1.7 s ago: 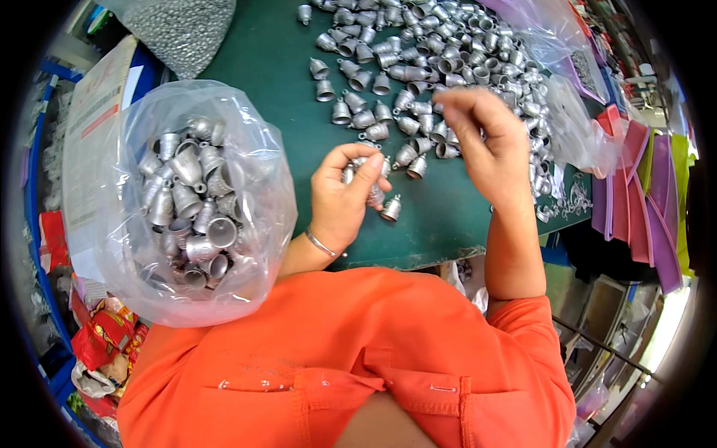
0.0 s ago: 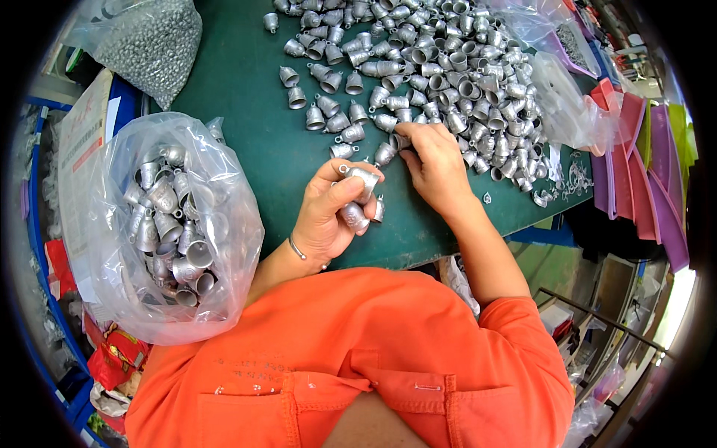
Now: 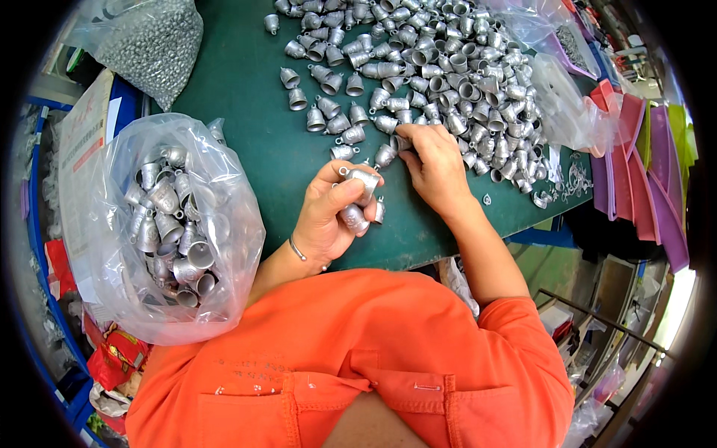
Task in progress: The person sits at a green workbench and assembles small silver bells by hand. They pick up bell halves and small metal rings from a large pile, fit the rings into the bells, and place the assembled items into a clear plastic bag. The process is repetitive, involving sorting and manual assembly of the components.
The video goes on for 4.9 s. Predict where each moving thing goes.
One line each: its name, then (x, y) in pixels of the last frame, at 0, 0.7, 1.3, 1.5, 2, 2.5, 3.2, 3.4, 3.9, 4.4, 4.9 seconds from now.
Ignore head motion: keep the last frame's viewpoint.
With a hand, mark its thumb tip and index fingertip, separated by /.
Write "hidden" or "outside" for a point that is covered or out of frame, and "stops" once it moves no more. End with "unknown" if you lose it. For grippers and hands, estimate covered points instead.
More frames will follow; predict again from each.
handful of silver bells: (356, 203) (348, 196) (354, 193) (356, 196) (343, 189) (332, 200) (340, 190) (340, 191) (492, 242) hidden hidden
small silver bell: (401, 141) (410, 167) (384, 156) (403, 162) (415, 167) (337, 177) (341, 172) hidden hidden hidden hidden
small silver bell: (379, 211) (379, 211) (379, 211) (379, 211) (379, 211) (379, 211) (404, 178) (370, 209) hidden hidden hidden
left hand: (349, 180)/(359, 176) (321, 166)/(346, 165) (324, 169)/(347, 167) (326, 171)/(354, 167) (369, 190)/(365, 173) (313, 167)/(333, 160) (322, 167)/(329, 160) (362, 192)/(338, 178) (347, 198)/(353, 177) (328, 173)/(324, 151) (325, 170)/(315, 145)
right hand: (409, 152)/(405, 131) (411, 180)/(410, 154) (385, 168)/(388, 156) (393, 169)/(414, 147) (426, 152)/(407, 156) (394, 213)/(385, 197) (422, 166)/(404, 174) (382, 177)/(356, 195) (516, 225)/(498, 215) (499, 234)/(501, 233) (376, 178)/(372, 165)

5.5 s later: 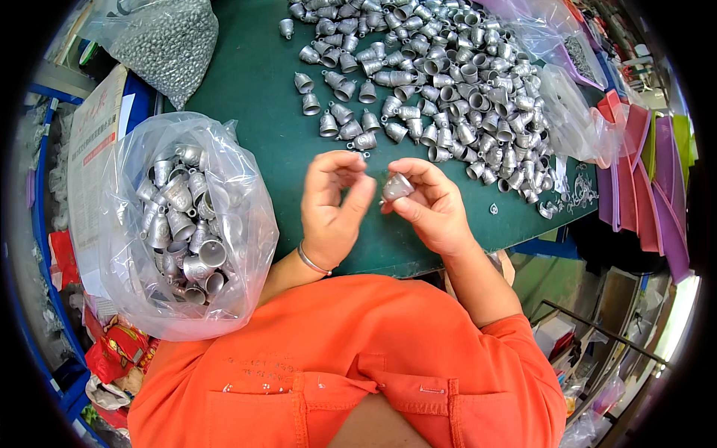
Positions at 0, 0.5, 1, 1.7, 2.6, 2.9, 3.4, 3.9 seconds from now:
small silver bell: (397, 187) (398, 161) hidden hidden hidden hidden hidden hidden
small silver bell: (418, 172) (418, 172) (418, 172) (403, 176) hidden hidden hidden hidden
small silver bell: (356, 158) (356, 158) (356, 158) (356, 158) (356, 158) (356, 158) (376, 166) (383, 167)
left hand: (367, 184)/(354, 157) (366, 172)/(377, 164) (334, 166)/(341, 156) (387, 188)/(392, 161) (347, 170)/(359, 161) (320, 163)/(333, 157) (315, 162)/(326, 155) (377, 189)/(367, 159)
right hand: (396, 204)/(393, 163) (397, 179)/(413, 154) (412, 105)/(402, 95) (402, 185)/(431, 131) (261, 206)/(213, 181) (364, 92)/(352, 80) (378, 181)/(378, 154) (406, 156)/(381, 163)

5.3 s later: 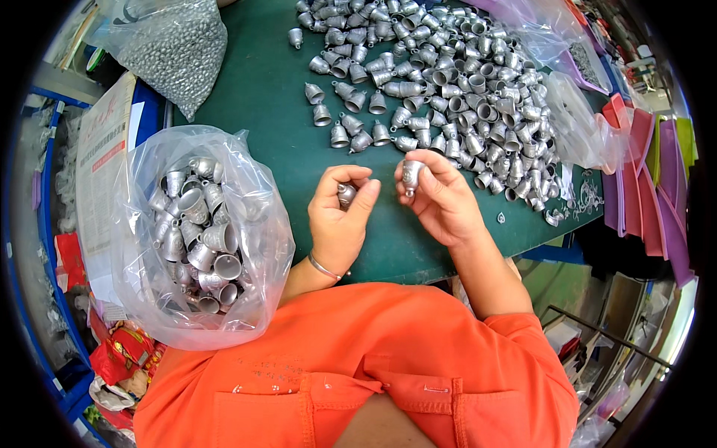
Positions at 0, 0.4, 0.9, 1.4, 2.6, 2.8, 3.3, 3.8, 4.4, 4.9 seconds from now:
small silver bell: (346, 195) (353, 194) (346, 203) (358, 207) hidden hidden hidden hidden hidden hidden
small silver bell: (411, 175) (381, 191) (361, 197) (372, 200) hidden hidden hidden hidden hidden hidden
small silver bell: (406, 143) (406, 143) (405, 158) (394, 188) hidden hidden hidden hidden hidden hidden
small silver bell: (381, 133) (381, 133) (381, 133) (381, 133) (390, 170) (397, 175) (378, 184) hidden hidden hidden
small silver bell: (361, 141) (361, 141) (361, 141) (361, 141) (361, 141) (361, 141) (361, 141) (377, 143) (370, 186) hidden
handful of silver bells: hidden hidden hidden hidden (361, 197) (367, 202) (376, 211) stops
left hand: (375, 188)/(365, 173) (372, 185)/(377, 181) (379, 192)/(368, 185) (394, 204)/(387, 182) (371, 180)/(369, 166) (373, 182)/(377, 175) (368, 177)/(381, 173) (362, 179)/(372, 174) (348, 170)/(380, 164) (367, 182)/(382, 173)
right hand: (425, 172)/(413, 162) (406, 165)/(412, 169) (417, 161)/(408, 139) (403, 168)/(392, 189) (404, 178)/(412, 133) (394, 190)/(414, 141) (403, 161)/(387, 154) (374, 155)/(380, 120) (375, 139)/(375, 137) (378, 146)/(364, 125)

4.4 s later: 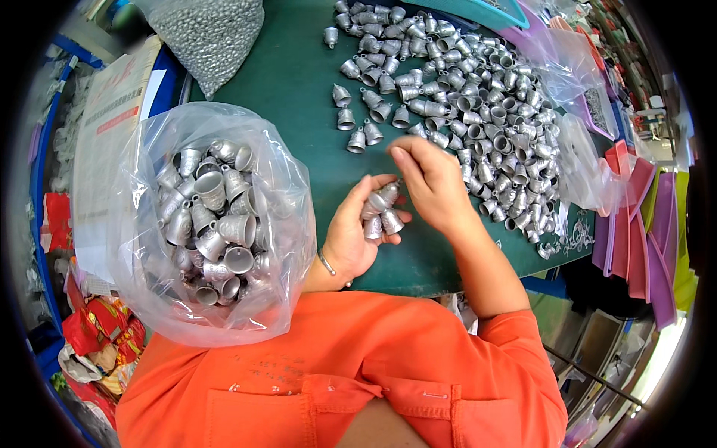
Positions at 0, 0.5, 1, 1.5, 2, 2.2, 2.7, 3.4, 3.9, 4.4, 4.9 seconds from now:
small silver bell: (373, 133) (379, 144) (407, 155) (433, 162) (383, 249) (383, 236) hidden hidden hidden hidden hidden
small silver bell: (356, 140) (356, 140) (356, 140) (356, 140) (358, 143) (384, 146) (434, 170) hidden hidden hidden hidden
handful of silver bells: (381, 216) (385, 219) (386, 222) (387, 215) (397, 233) (397, 226) (372, 202) (493, 283) hidden hidden hidden
cluster of silver bells: hidden hidden hidden hidden hidden hidden hidden hidden hidden (383, 64) (423, 156)
left hand: (364, 178)/(395, 177) (382, 194)/(397, 187) (385, 196)/(399, 189) (361, 176)/(402, 185) (401, 217)/(417, 203) (390, 201)/(411, 196) (359, 186)/(371, 166) (392, 226)/(401, 222) (381, 211)/(394, 213) (394, 223)/(392, 226) (383, 210)/(387, 196)
right hand: (397, 153)/(397, 150) (395, 159)/(386, 136) (405, 166)/(411, 137) (450, 141)/(434, 168) (371, 149)/(359, 134) (383, 162)/(381, 137) (456, 160)/(428, 164) (520, 271)/(510, 253) (503, 290)/(500, 288) (328, 115)/(328, 75) (396, 186)/(400, 159)

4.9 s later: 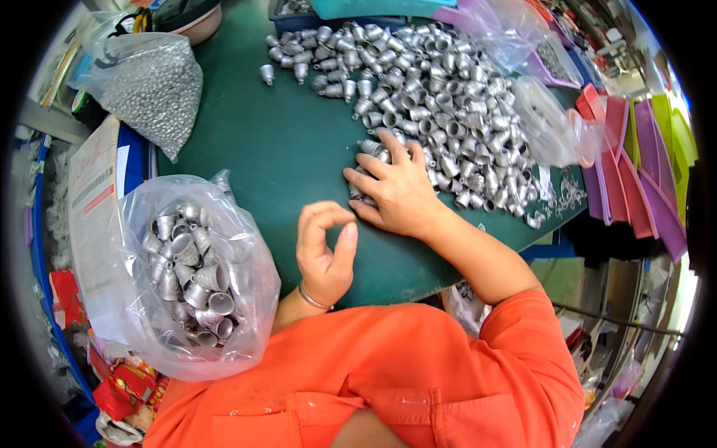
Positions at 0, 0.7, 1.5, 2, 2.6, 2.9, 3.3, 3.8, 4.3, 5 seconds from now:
cluster of silver bells: (373, 168) (397, 205) stops
small silver bell: hidden hidden hidden (443, 218) (442, 232) (432, 236) (402, 246) (395, 254) (569, 115) hidden
left hand: (349, 229)/(348, 216) (369, 231)/(362, 196) (372, 226)/(363, 197) (365, 228)/(359, 197) (365, 235)/(359, 205) (380, 248)/(377, 217) (394, 257)/(394, 237) (385, 252)/(390, 244) (373, 240)/(375, 229) (373, 242)/(374, 230)
right hand: (361, 201)/(357, 175) (389, 96)/(400, 95) (250, 258)/(207, 263) (497, 213)/(497, 206) (437, 239)/(454, 213) (449, 231)/(433, 218) (394, 258)/(404, 234) (396, 254)/(398, 233) (562, 119)/(569, 114) (465, 242)/(470, 222)

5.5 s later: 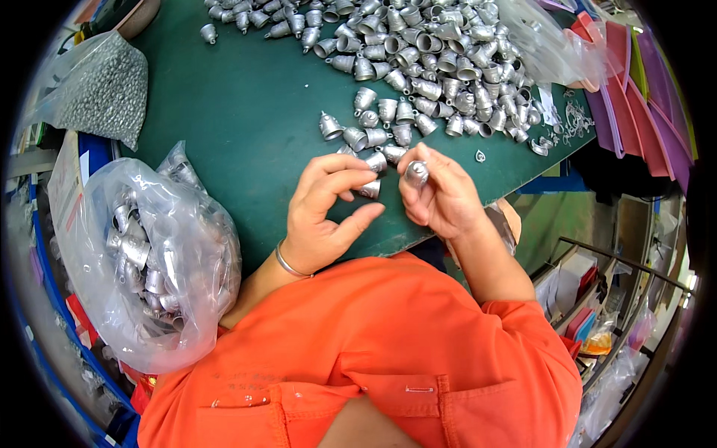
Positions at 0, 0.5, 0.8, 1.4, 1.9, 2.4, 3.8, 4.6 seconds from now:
small silver bell: (417, 172) (331, 164) (320, 189) (339, 206) hidden hidden hidden hidden
small silver bell: (394, 153) (395, 156) (404, 163) (381, 189) (309, 192) (313, 192) hidden hidden
small silver bell: (375, 162) (375, 162) (375, 162) (375, 162) (372, 163) (400, 166) (345, 186) hidden
small silver bell: (369, 188) (369, 188) (369, 188) (369, 188) (369, 188) (369, 188) (377, 178) (305, 147)
small silver bell: hidden hidden hidden hidden (341, 155) (341, 155) (341, 155) (373, 163)
left hand: (376, 206)/(370, 177) (316, 165)/(321, 150) (343, 180)/(344, 167) (381, 209)/(375, 175) (300, 164)/(307, 168) (341, 182)/(328, 174) (377, 205)/(365, 167) (287, 153)/(316, 152)
right hand: (425, 148)/(403, 165) (404, 163)/(403, 145) (404, 175)/(410, 149) (397, 162)/(373, 181) (386, 166)/(372, 149) (419, 160)/(402, 140) (384, 178)/(375, 164) (374, 176)/(374, 146)

